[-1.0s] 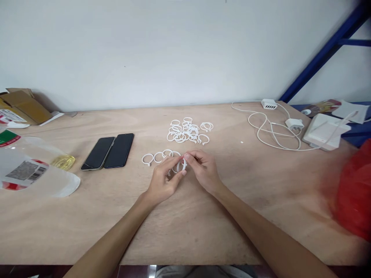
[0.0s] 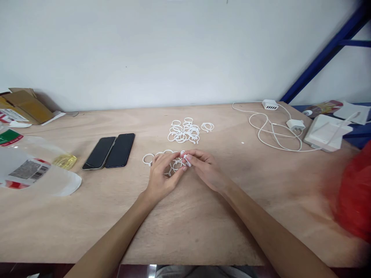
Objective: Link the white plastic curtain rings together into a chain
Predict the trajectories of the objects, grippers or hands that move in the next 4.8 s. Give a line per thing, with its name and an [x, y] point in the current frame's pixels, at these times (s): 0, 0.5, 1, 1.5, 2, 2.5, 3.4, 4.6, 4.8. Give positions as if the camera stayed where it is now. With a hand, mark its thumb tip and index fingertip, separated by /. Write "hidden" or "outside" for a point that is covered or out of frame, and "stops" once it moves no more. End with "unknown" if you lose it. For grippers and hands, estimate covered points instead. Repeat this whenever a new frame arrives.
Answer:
white plastic curtain ring: [185, 160] [181, 163] [178, 163] hidden hidden hidden hidden hidden hidden
white plastic curtain ring: hidden hidden [195, 137] [195, 144] [180, 156] [178, 163] [178, 162] hidden hidden
white plastic curtain ring: hidden hidden hidden hidden [189, 142] [189, 142] [191, 146] [180, 157] [179, 161]
left hand: [185, 167]/[182, 154] [185, 169]/[182, 161] [180, 168]/[181, 155] [174, 169]/[180, 151] [183, 166]/[178, 150] [180, 165]/[179, 160] [175, 167]/[178, 151] [182, 165]/[179, 152] [184, 168]/[182, 154]
right hand: [187, 155]/[182, 155] [185, 155]/[183, 156] [188, 153]/[183, 154] [198, 148]/[196, 148] [184, 153]/[184, 158] [182, 153]/[181, 153] [195, 151]/[189, 150] [184, 153]/[182, 149] [183, 154]/[180, 155]

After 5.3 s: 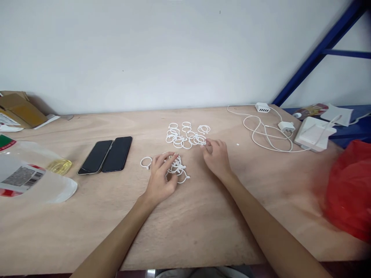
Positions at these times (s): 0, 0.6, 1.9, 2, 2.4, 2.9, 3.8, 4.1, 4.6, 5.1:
white plastic curtain ring: [202, 141] [206, 143] [178, 164] [178, 166] hidden hidden hidden hidden hidden hidden
white plastic curtain ring: hidden hidden [204, 140] [204, 140] [205, 142] [209, 143] [179, 163] [180, 167] hidden hidden
white plastic curtain ring: hidden hidden [199, 139] [199, 139] [199, 139] [199, 139] [199, 139] [199, 139] [200, 140] [184, 157]
left hand: [172, 172]/[180, 156] [173, 173]/[181, 158] [182, 173]/[180, 161] [182, 174]/[181, 160] [176, 170]/[176, 152] [176, 170]/[178, 152] [180, 171]/[181, 158] [182, 172]/[185, 164] [174, 175]/[184, 159] [183, 170]/[177, 151]
right hand: [202, 146]/[202, 141] [207, 147]/[208, 144] [181, 158]/[177, 157] [180, 159]/[177, 161] [204, 146]/[201, 140] [206, 143]/[204, 142] [179, 159]/[177, 156] [180, 159]/[185, 168] [206, 144]/[207, 137] [190, 157]/[185, 155]

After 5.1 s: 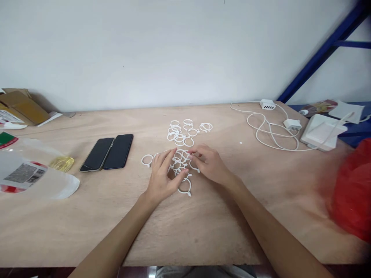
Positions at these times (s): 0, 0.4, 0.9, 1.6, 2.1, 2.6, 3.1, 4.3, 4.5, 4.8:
white plastic curtain ring: [185, 155] [179, 163] [177, 164] hidden hidden hidden hidden hidden hidden hidden
white plastic curtain ring: [188, 141] [188, 141] [188, 141] [188, 146] [187, 150] [193, 151] [180, 160] hidden hidden hidden
white plastic curtain ring: hidden hidden hidden hidden hidden hidden [178, 142] [184, 141] [194, 143] [201, 146]
left hand: [184, 169]/[178, 149] [183, 168]/[182, 156] [182, 168]/[182, 156] [177, 171]/[182, 155] [178, 169]/[181, 157] [179, 167]/[181, 157] [183, 168]/[181, 152] [176, 169]/[178, 152] stops
right hand: [191, 155]/[187, 154] [186, 158]/[183, 156] [184, 159]/[182, 160] [190, 151]/[189, 151] [189, 154]/[185, 153] [196, 149]/[193, 151] [181, 158]/[175, 157] [187, 145]/[182, 146] [196, 143]/[191, 144] [205, 145]/[202, 141]

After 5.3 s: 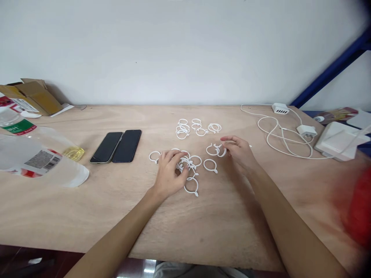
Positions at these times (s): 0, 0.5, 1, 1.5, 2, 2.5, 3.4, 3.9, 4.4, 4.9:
white plastic curtain ring: [221, 151] [223, 140] [185, 156] [184, 163] hidden hidden hidden hidden hidden hidden
white plastic curtain ring: [212, 150] [212, 150] [212, 150] [212, 150] [211, 146] [209, 150] [190, 162] [189, 165] hidden hidden
white plastic curtain ring: [201, 132] [201, 132] [201, 132] [201, 132] [201, 132] [201, 132] [201, 132] [201, 132] [203, 136] [187, 158]
left hand: [185, 165]/[189, 154] [187, 163]/[188, 154] [188, 162]/[188, 155] [187, 167]/[191, 151] [186, 164]/[188, 153] [191, 166]/[188, 150] [193, 169]/[195, 155] [192, 171]/[194, 156] [183, 167]/[191, 153] [189, 165]/[186, 148]
right hand: [223, 144]/[220, 140] [227, 138]/[231, 135] [187, 160]/[191, 157] [187, 158]/[186, 157] [208, 143]/[207, 143] [211, 147]/[210, 147] [194, 156]/[189, 153] [197, 150]/[192, 153] [207, 139]/[202, 139] [194, 161]/[188, 159]

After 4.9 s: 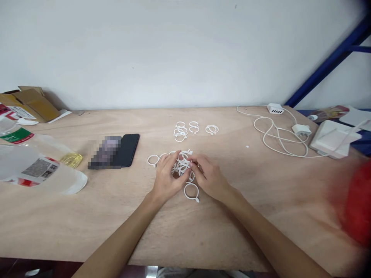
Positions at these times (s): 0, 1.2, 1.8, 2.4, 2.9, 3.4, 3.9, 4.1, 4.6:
white plastic curtain ring: [210, 130] [210, 130] [213, 130] [193, 166] [192, 170] hidden hidden hidden hidden
white plastic curtain ring: [213, 129] [213, 129] [213, 129] [213, 129] [213, 129] [213, 129] [215, 132] [208, 137] [185, 166]
left hand: [188, 167]/[184, 151] [189, 173]/[191, 160] [181, 170]/[187, 156] [193, 173]/[193, 156] [195, 176]/[196, 166] [192, 173]/[195, 161] [189, 175]/[195, 163] [191, 172]/[193, 160] [191, 172]/[190, 157]
right hand: [192, 164]/[186, 162] [193, 157]/[189, 158] [213, 134]/[215, 133] [199, 166]/[195, 161] [195, 165]/[192, 166] [203, 148]/[199, 148] [214, 137]/[213, 138] [208, 138]/[208, 143] [188, 164]/[190, 174]

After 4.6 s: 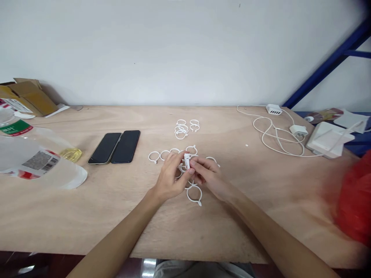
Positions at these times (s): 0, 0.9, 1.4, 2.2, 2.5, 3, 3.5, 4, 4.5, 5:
white plastic curtain ring: hidden [180, 135] [182, 136] [187, 158] [186, 159] hidden hidden hidden hidden hidden
white plastic curtain ring: hidden hidden hidden [186, 127] [186, 127] [183, 130] [184, 143] [188, 158] [185, 157] hidden
left hand: [193, 168]/[191, 153] [189, 169]/[191, 151] [184, 166]/[186, 147] [190, 164]/[188, 152] [190, 165]/[189, 153] [183, 167]/[186, 151] [187, 160]/[177, 141] [188, 163]/[188, 155] [187, 161]/[186, 156] [187, 164]/[186, 152]
right hand: [190, 160]/[191, 170] [194, 138]/[191, 137] [190, 136]/[188, 138] [196, 155]/[192, 155] [195, 156]/[192, 157] [183, 136]/[179, 132] [188, 142]/[186, 143] [193, 152]/[189, 148] [190, 145]/[186, 148] [190, 131]/[187, 132]

